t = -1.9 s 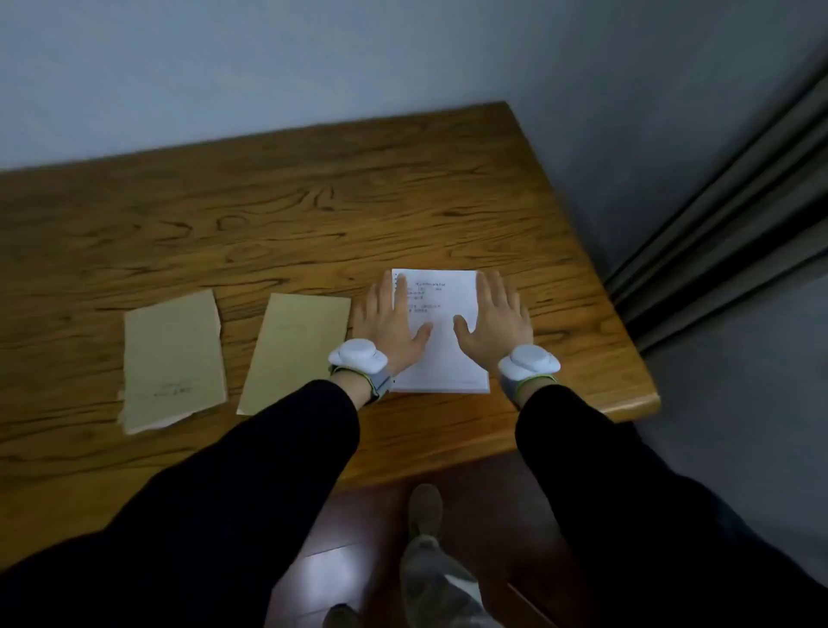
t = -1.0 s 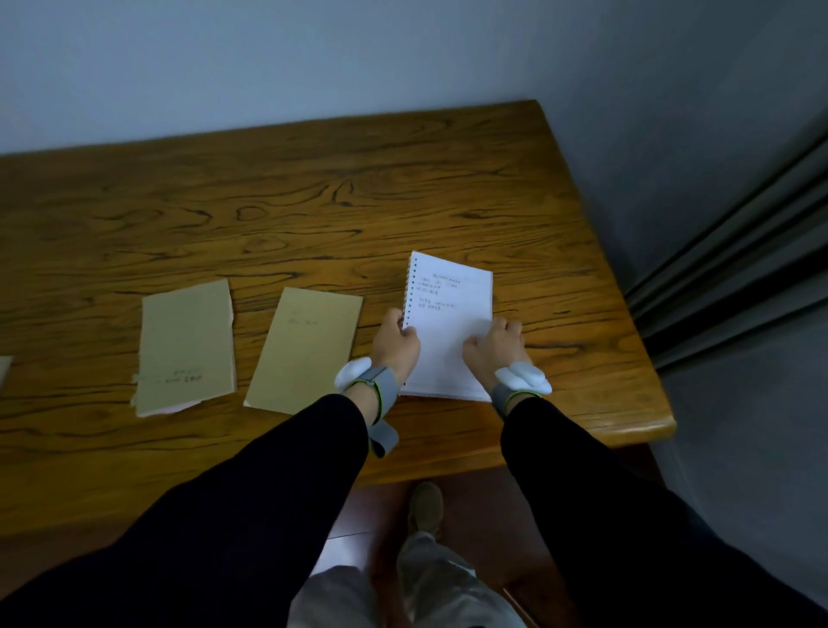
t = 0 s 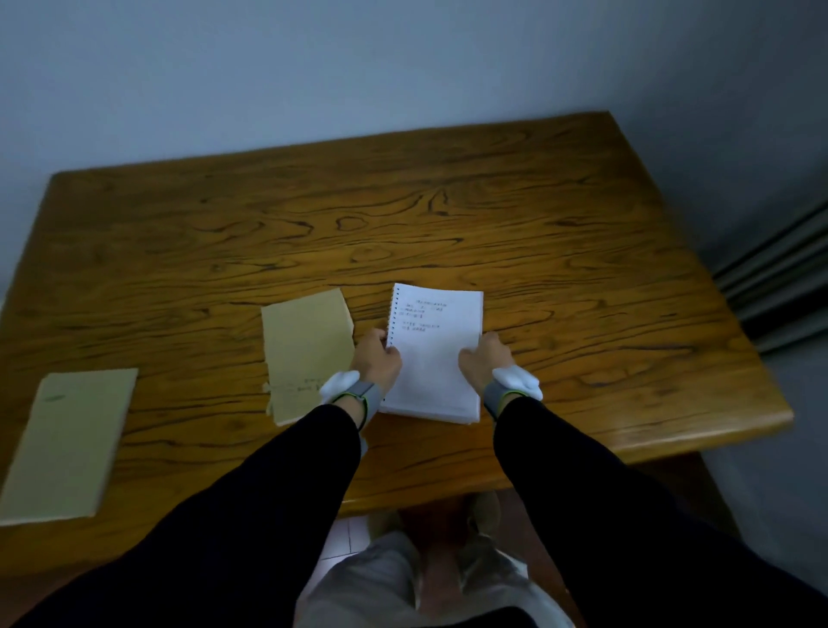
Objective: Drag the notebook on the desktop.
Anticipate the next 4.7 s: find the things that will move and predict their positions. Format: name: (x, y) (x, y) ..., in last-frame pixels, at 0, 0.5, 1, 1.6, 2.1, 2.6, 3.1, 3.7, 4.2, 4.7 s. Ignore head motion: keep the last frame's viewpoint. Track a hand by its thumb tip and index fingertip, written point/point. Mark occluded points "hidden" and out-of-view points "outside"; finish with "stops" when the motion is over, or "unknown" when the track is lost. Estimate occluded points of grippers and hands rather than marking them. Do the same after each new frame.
white spiral notebook: (433, 352) (429, 353) (430, 354) (433, 357) (416, 349) (323, 339) (307, 348) (302, 353) (303, 354) (308, 350)
left hand: (389, 348)/(389, 341) (390, 352)/(384, 338) (393, 355)/(393, 358) (408, 359)/(393, 355) (389, 354)/(383, 337) (297, 350)/(294, 334) (274, 362)/(275, 351) (270, 364)/(265, 363) (273, 355)/(270, 362) (285, 356)/(283, 349)
right hand: (471, 351)/(482, 350) (462, 354)/(486, 348) (448, 362)/(482, 348) (454, 364)/(482, 344) (437, 350)/(458, 342) (353, 330)/(368, 337) (341, 339)/(356, 337) (332, 346)/(357, 332) (328, 352)/(357, 331) (338, 348)/(363, 331)

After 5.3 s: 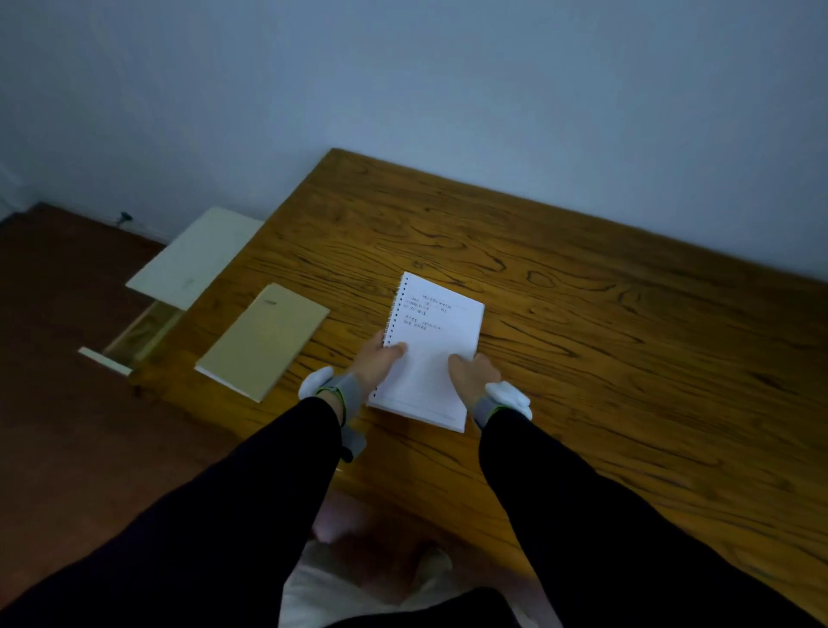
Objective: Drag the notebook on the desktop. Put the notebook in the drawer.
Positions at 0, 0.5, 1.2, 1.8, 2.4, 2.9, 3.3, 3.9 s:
white spiral notebook: (428, 351) (301, 330) (259, 331) (262, 333) (259, 336) (262, 338) (265, 337) (202, 300)
tan notebook with corner mark: (264, 342) (264, 342) (264, 342) (251, 395) (253, 399) (256, 403) (258, 399) hidden
left hand: (404, 347)/(404, 336) (273, 321)/(286, 319) (232, 320)/(247, 322) (236, 324)/(244, 327) (237, 321)/(237, 326) (244, 325)/(241, 321) (244, 330)/(249, 330) (173, 298)/(185, 294)
right hand: (453, 352)/(461, 365) (326, 329)/(341, 348) (286, 337)/(296, 355) (281, 346)/(294, 355) (289, 355)/(296, 361) (287, 354)/(286, 363) (287, 354)/(300, 357) (219, 301)/(246, 318)

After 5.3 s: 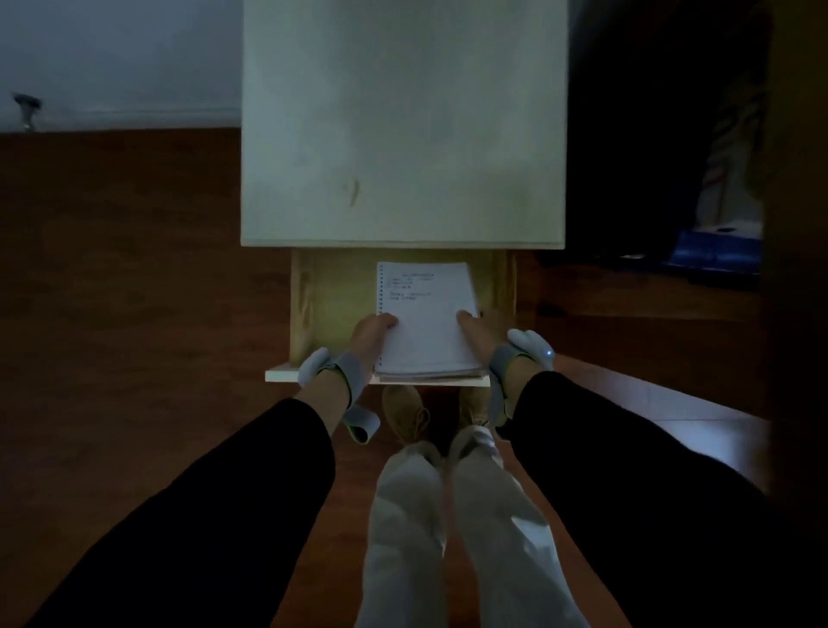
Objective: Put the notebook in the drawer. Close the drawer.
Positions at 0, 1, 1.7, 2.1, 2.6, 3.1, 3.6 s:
white spiral notebook: (427, 317) (423, 287) (406, 295) (406, 295) (406, 295) hidden hidden
wooden drawer with white front: (388, 315) (388, 315) (388, 315) (398, 316) (400, 295) (402, 264) (402, 257)
left hand: (397, 320)/(400, 323) (393, 303)/(394, 299) (408, 366)/(413, 363) (344, 373)/(366, 388) (339, 336)/(364, 352) (339, 265)/(366, 279) (337, 231)/(371, 237)
right hand: (457, 308)/(471, 319) (455, 299)/(463, 296) (443, 367)/(434, 372) (468, 363)/(452, 392) (470, 335)/(454, 355) (468, 264)/(454, 281) (462, 225)/(448, 233)

